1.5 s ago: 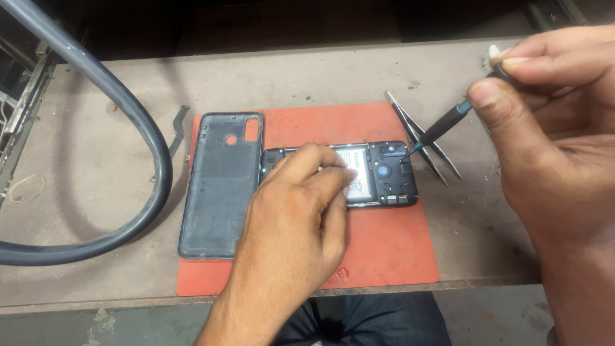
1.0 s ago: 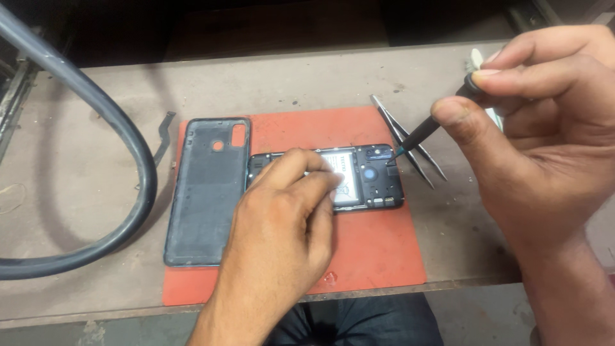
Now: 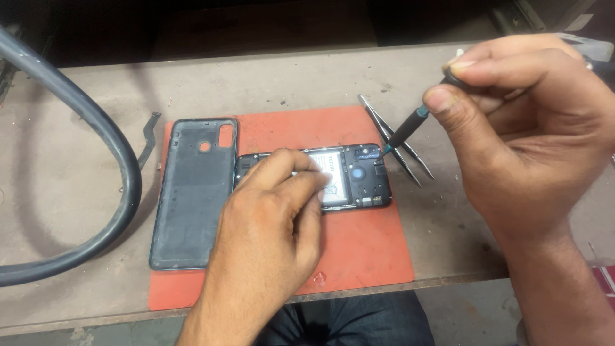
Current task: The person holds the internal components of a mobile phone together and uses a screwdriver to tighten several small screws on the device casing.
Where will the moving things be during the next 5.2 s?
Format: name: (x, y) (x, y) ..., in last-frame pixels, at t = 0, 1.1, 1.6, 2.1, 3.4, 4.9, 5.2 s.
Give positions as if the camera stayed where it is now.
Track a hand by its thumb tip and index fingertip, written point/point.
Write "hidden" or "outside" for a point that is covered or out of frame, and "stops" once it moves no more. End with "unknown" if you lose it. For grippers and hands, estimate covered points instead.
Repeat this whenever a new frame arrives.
black and teal precision screwdriver: (418, 116) (413, 115) (421, 116) (418, 116) (414, 110) (423, 103) (422, 102)
right hand: (441, 97)/(464, 89) (437, 93)/(456, 73) (442, 87)/(467, 76) (428, 101)/(461, 72) (417, 106)/(451, 63) (431, 92)/(473, 57) (427, 95)/(468, 58)

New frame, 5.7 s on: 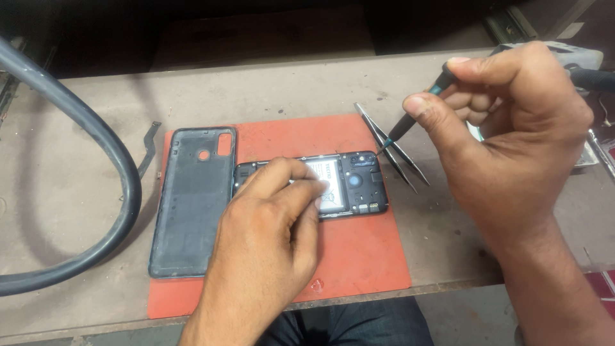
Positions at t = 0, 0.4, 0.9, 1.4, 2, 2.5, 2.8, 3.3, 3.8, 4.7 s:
right hand: (422, 102)/(453, 77) (431, 96)/(458, 82) (423, 100)/(452, 74) (427, 102)/(456, 84) (440, 99)/(469, 90) (432, 103)/(468, 84) (441, 95)/(471, 83) (440, 100)/(468, 94) (430, 104)/(460, 90) (446, 94)/(473, 93)

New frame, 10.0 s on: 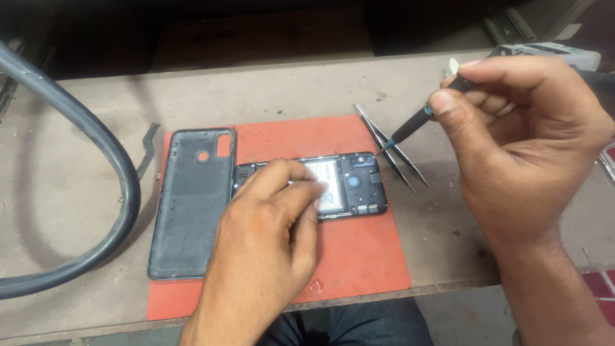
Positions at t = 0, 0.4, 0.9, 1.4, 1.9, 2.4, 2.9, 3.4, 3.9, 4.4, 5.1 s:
black and teal precision screwdriver: (419, 118) (417, 119) (419, 118) (419, 118) (420, 118) (419, 116) (417, 114) (426, 105) (415, 100) (394, 104) (395, 107)
right hand: (442, 97)/(465, 81) (445, 98)/(466, 82) (438, 93)/(466, 80) (442, 94)/(469, 89) (441, 101)/(470, 91) (425, 110)/(470, 80) (425, 107)/(467, 72) (425, 103)/(475, 57) (418, 91)/(465, 49) (396, 91)/(432, 53) (400, 94)/(435, 57)

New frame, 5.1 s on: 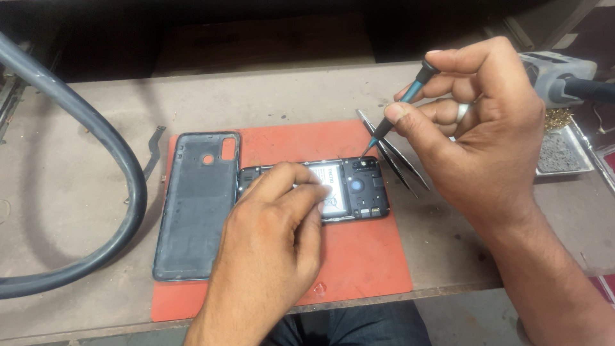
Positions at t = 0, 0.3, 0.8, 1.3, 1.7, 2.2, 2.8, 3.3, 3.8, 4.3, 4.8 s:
right hand: (402, 99)/(436, 64) (387, 110)/(423, 79) (402, 102)/(426, 81) (412, 98)/(440, 80) (413, 95)/(436, 80) (398, 98)/(422, 71) (398, 97)/(428, 69) (403, 100)/(427, 74) (403, 100)/(431, 74) (401, 102)/(431, 77) (397, 107)/(427, 74)

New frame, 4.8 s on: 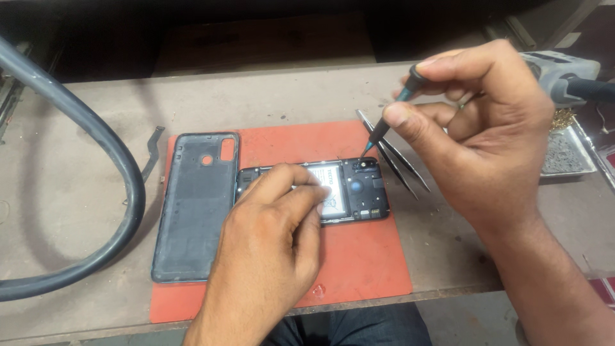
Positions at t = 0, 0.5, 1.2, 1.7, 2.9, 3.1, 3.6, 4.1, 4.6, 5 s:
right hand: (397, 106)/(427, 72) (413, 102)/(443, 80) (415, 94)/(442, 76) (411, 98)/(443, 81) (408, 100)/(437, 74) (404, 104)/(432, 71) (405, 102)/(436, 69) (407, 97)/(440, 67) (416, 95)/(445, 69) (408, 100)/(439, 70)

